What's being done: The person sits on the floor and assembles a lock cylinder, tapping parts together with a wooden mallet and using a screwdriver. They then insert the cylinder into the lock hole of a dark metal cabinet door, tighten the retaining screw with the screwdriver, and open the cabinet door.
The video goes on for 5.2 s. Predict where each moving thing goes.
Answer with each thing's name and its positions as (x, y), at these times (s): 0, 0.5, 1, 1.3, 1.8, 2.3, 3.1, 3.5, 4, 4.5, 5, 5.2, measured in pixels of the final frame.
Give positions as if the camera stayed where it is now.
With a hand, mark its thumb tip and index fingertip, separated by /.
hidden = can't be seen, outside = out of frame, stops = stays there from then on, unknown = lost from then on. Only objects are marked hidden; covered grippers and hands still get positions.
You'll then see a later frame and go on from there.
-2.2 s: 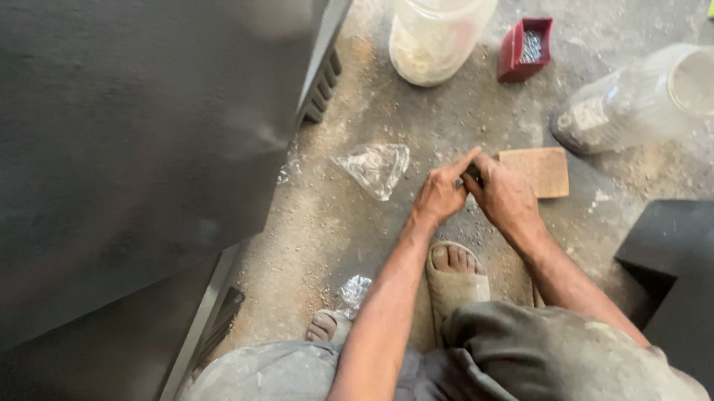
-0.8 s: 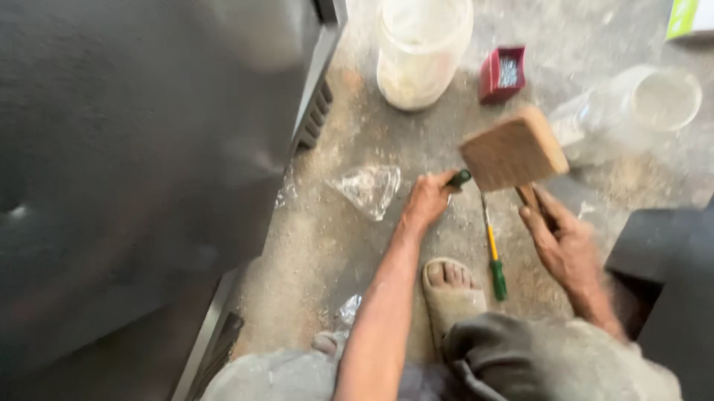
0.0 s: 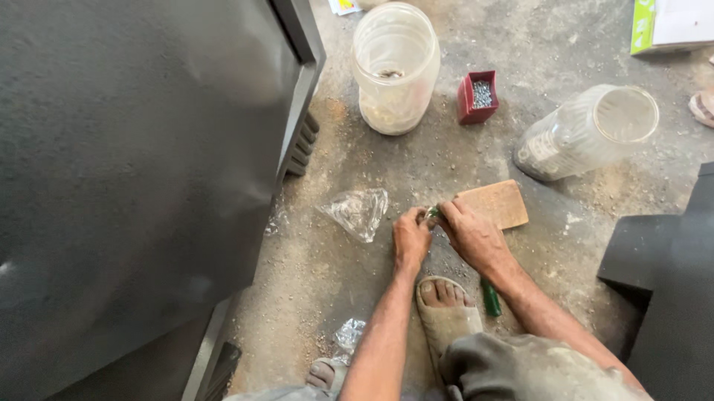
short green-handled punch: (435, 213) (471, 202) (505, 209) (502, 209) (501, 214) (501, 214) hidden hidden hidden hidden hidden hidden
oval chrome keyhole plate: (425, 218) (429, 210) (429, 197) (429, 194) (408, 192) (399, 195) (304, 121) (183, 216) (195, 222) (151, 202) (150, 204) (29, 193)
small silver screw: hidden hidden hidden hidden hidden hidden hidden (196, 202) (183, 219) (143, 200) (145, 201) (17, 187)
left hand: (429, 217)/(424, 206) (430, 210)/(426, 202) (424, 201)/(420, 191) (424, 199)/(417, 187) (401, 200)/(398, 180) (395, 204)/(390, 182) (319, 153)/(302, 119) (196, 234)/(176, 218) (206, 239)/(192, 227) (166, 219)/(157, 201) (154, 228)/(131, 215) (74, 218)/(29, 202)
right hand: (440, 221)/(446, 209) (476, 201)/(482, 198) (511, 216)/(522, 218) (502, 214)/(517, 210) (479, 100)/(476, 99) (469, 98)/(471, 99) (367, 119)/(357, 110) (211, 199)/(202, 191) (202, 216)/(193, 208) (169, 210)/(159, 190) (167, 212)/(153, 192) (67, 198)/(40, 177)

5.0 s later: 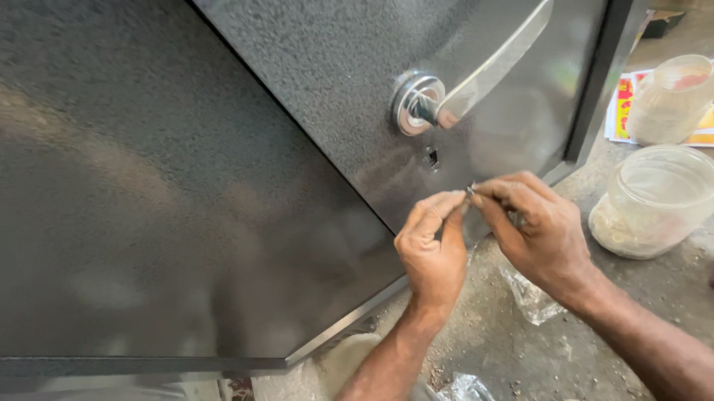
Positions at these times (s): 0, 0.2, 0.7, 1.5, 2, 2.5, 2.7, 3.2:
oval chrome keyhole plate: (471, 192) (442, 160) (439, 160) (435, 156) (439, 159) (438, 154) (437, 152) (429, 158)
dark metal cabinet door with chrome handle: (430, 95) (430, 95) (430, 95) (426, 90) (428, 92) (428, 91) (422, 79) (425, 58)
small silver screw: (472, 188) (443, 155) (440, 146) (443, 143) (443, 146) (443, 146) hidden hidden
left hand: (459, 205)/(457, 192) (444, 179)/(438, 163) (445, 189)/(431, 170) (438, 172)/(349, 157) (439, 184)/(372, 173) (442, 171)/(347, 163) (436, 176)/(343, 165) (435, 179)/(331, 178)
right hand: (478, 199)/(478, 187) (455, 168)/(454, 155) (448, 152)/(449, 142) (450, 150)/(452, 140) (450, 158)/(451, 143) (450, 158)/(452, 147) (449, 162)/(440, 149) (439, 177)/(439, 161)

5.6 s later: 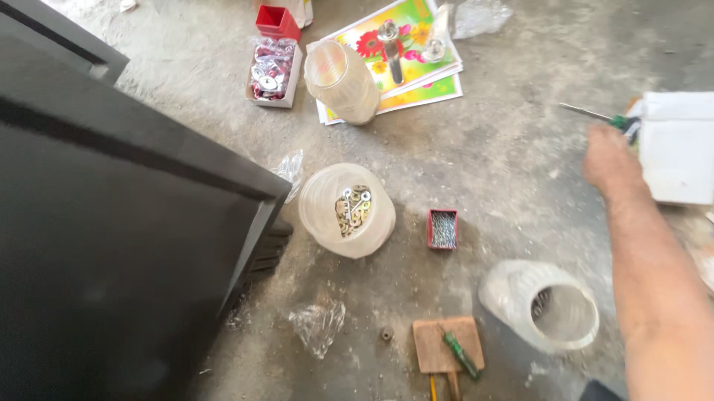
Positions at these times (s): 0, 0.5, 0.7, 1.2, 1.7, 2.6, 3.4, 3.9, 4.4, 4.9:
long green-handled screwdriver with steel shaft: (611, 120) (506, 214) (426, 285) outside hidden hidden outside outside outside outside

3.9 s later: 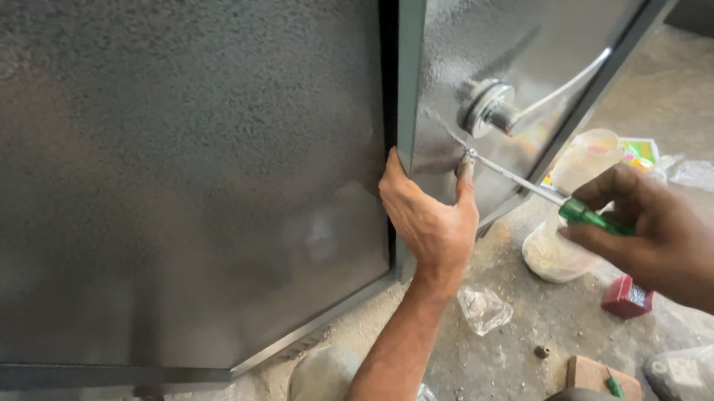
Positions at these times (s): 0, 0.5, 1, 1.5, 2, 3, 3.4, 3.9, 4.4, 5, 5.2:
oval chrome keyhole plate: (469, 159) (469, 159) (471, 159) (471, 160) (468, 165) (442, 171) (444, 170) (459, 169) stops
long green-handled screwdriver with steel shaft: (556, 200) (555, 190) (554, 194) (528, 205) (517, 239) (482, 358) (490, 341) (516, 340) (563, 336) stops
dark metal cabinet door with chrome handle: (502, 95) (502, 92) (497, 100) (488, 92) (468, 105) (432, 107) (432, 107) (449, 104) (443, 106) (437, 109) (437, 109)
small silver screw: (472, 153) (473, 152) (472, 152) (468, 155) (459, 162) stops
left hand: (470, 168)/(393, 151) (471, 166)/(393, 148) (471, 163)/(392, 147) (468, 166)/(382, 147) (449, 176)/(372, 152) (425, 185)/(427, 155) (421, 183)/(419, 155) (426, 187)/(356, 147) (428, 182)/(346, 147) (404, 245)/(358, 237) (419, 310)/(415, 299)
right hand: (570, 229)/(575, 207) (566, 222)/(584, 202) (560, 210)/(575, 187) (532, 237)/(531, 213) (531, 265)/(525, 238) (478, 363)/(480, 362) (477, 342)/(482, 333) (430, 184)/(458, 162) (427, 194)/(442, 177) (443, 267)/(450, 259) (485, 345)/(486, 343)

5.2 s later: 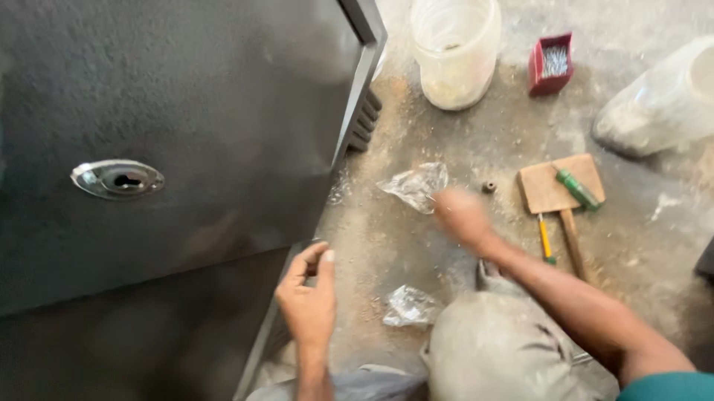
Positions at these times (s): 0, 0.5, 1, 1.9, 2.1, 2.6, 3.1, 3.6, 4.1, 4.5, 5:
oval chrome keyhole plate: (117, 179) (117, 179) (117, 179) (140, 172) (141, 171) (141, 168) (117, 177) (117, 177) (122, 171) stops
dark metal cabinet door with chrome handle: (167, 134) (167, 134) (167, 134) (167, 134) (167, 134) (167, 134) (167, 134) (117, 76) (121, 55) (128, 69) (120, 74)
small silver screw: hidden hidden hidden (168, 173) (166, 172) (159, 175) (151, 176) (152, 172) (162, 165) (162, 167) (158, 170)
left hand: (329, 255)/(322, 245) (341, 262)/(326, 245) (346, 205)/(328, 185) (182, 192)/(111, 166) (179, 188)/(112, 164) (171, 182)/(114, 159) (156, 215)/(40, 231) (136, 231)/(20, 254) (149, 178)/(18, 252) (156, 180)/(39, 246) (158, 171)/(43, 245)
right hand: (438, 206)/(439, 203) (546, 67)/(538, 60) (404, 170)/(394, 160) (191, 182)/(182, 173) (188, 178)/(180, 170) (165, 184)/(172, 176) (164, 183)/(165, 170) (167, 181)/(166, 169) (205, 184)/(174, 163) (168, 176)/(184, 166) (164, 181)/(176, 161)

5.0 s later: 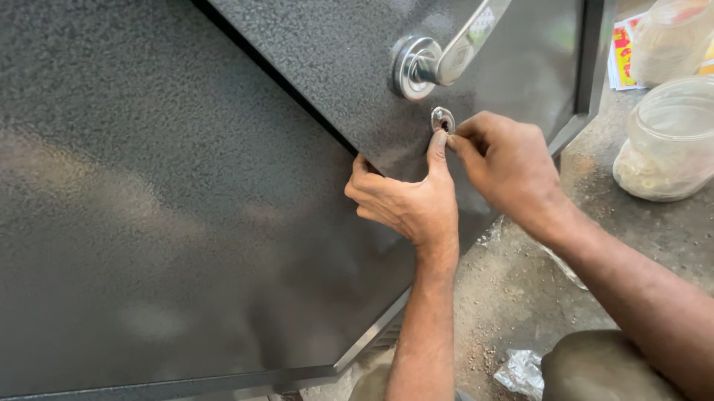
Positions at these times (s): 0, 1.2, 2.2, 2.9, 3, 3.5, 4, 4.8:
oval chrome keyhole plate: (443, 121) (443, 122) (445, 123) (452, 124) (452, 124) (452, 124) (453, 124) (460, 122)
small silver screw: (448, 134) hidden hidden (444, 139) (445, 138) (433, 154) hidden hidden
left hand: (445, 135)/(366, 153) (443, 134)/(362, 157) (442, 138)/(365, 158) (436, 164)/(369, 174) (429, 175)/(381, 177) (431, 175)/(424, 160) (431, 164)/(442, 138) (458, 139)/(449, 141)
right hand: (453, 140)/(459, 133) (450, 138)/(456, 138) (449, 140)/(442, 151) (452, 145)/(454, 143) (448, 146)/(455, 145) (440, 170)/(439, 166) (448, 171)/(445, 161) (460, 158)/(461, 139)

